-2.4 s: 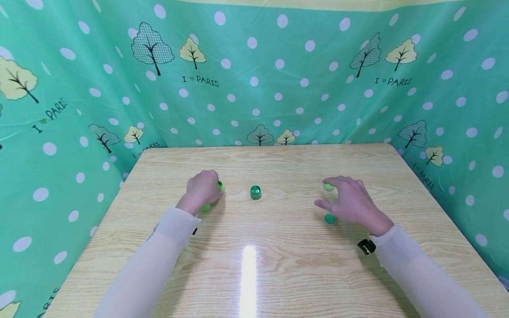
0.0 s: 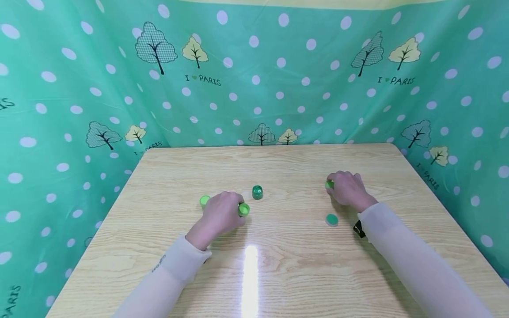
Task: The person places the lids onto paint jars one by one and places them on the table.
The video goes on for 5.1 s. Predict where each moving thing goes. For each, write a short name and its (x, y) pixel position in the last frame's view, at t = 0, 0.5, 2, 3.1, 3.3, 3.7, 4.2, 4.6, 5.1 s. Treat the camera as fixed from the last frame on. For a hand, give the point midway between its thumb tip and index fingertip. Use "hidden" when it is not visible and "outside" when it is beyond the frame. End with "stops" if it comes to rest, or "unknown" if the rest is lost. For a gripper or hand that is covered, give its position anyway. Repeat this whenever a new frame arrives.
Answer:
light green paint jar: (243, 210) (245, 210) (251, 212) (256, 215) (257, 216) (259, 217) (261, 219) (264, 219) (267, 220)
light green lid: (329, 185) (328, 184) (318, 190) (303, 200) (300, 202) (295, 207) (291, 211) (287, 213) (284, 216)
left hand: (238, 218) (240, 216) (246, 217) (250, 222) (251, 223) (253, 224) (255, 226) (258, 226) (262, 227)
right hand: (326, 186) (326, 185) (312, 192) (297, 203) (295, 205) (290, 209) (285, 214) (282, 216) (278, 219)

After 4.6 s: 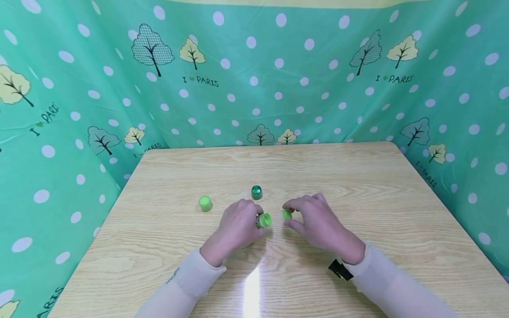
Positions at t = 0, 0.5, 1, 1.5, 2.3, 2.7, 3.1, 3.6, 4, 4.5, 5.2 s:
light green lid: (286, 215) (284, 217) (279, 220) (276, 222) stops
right hand: (281, 218) (278, 220) (275, 222) (272, 225) (271, 225) (271, 225) (270, 225) (271, 225) (272, 226) (272, 223) (272, 227)

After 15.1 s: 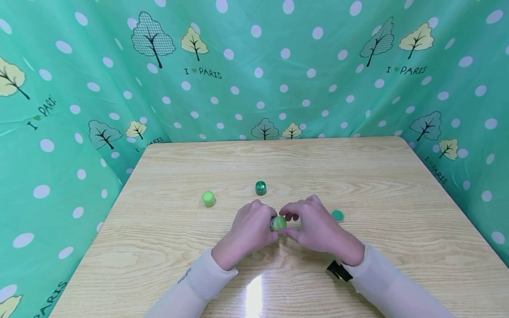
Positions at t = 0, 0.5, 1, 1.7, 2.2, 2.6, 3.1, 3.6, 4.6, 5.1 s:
light green paint jar: (274, 223) (274, 224) (274, 224) (273, 223) (271, 221) (269, 218) (258, 214) (244, 209) (235, 206) (236, 207)
light green lid: (281, 223) (281, 222) (282, 223) (280, 221) (277, 219) (274, 217) (262, 213) (247, 208) (236, 202) (237, 204)
left hand: (269, 233) (269, 234) (268, 233) (268, 232) (266, 230) (264, 225) (256, 221) (242, 214) (230, 205) (229, 208)
right hand: (277, 227) (278, 228) (279, 229) (279, 224) (280, 221) (281, 219) (284, 216) (289, 217) stops

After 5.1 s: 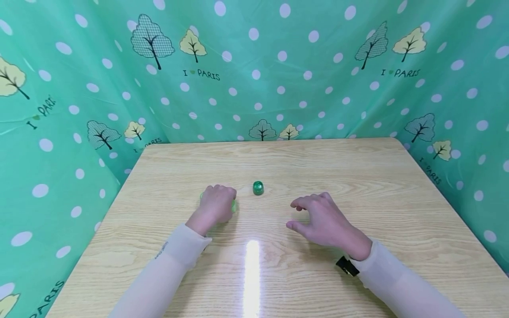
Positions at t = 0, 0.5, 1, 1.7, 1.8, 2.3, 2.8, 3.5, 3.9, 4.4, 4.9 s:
left hand: (227, 208) (240, 202) (251, 196) (256, 193) (256, 192) (256, 191) (255, 192) (253, 191) (252, 190) (254, 192) (254, 199)
right hand: (286, 218) (289, 216) (296, 217) (307, 214) (309, 214) (317, 215) (323, 216) (323, 217) (323, 216) (325, 213) (327, 213)

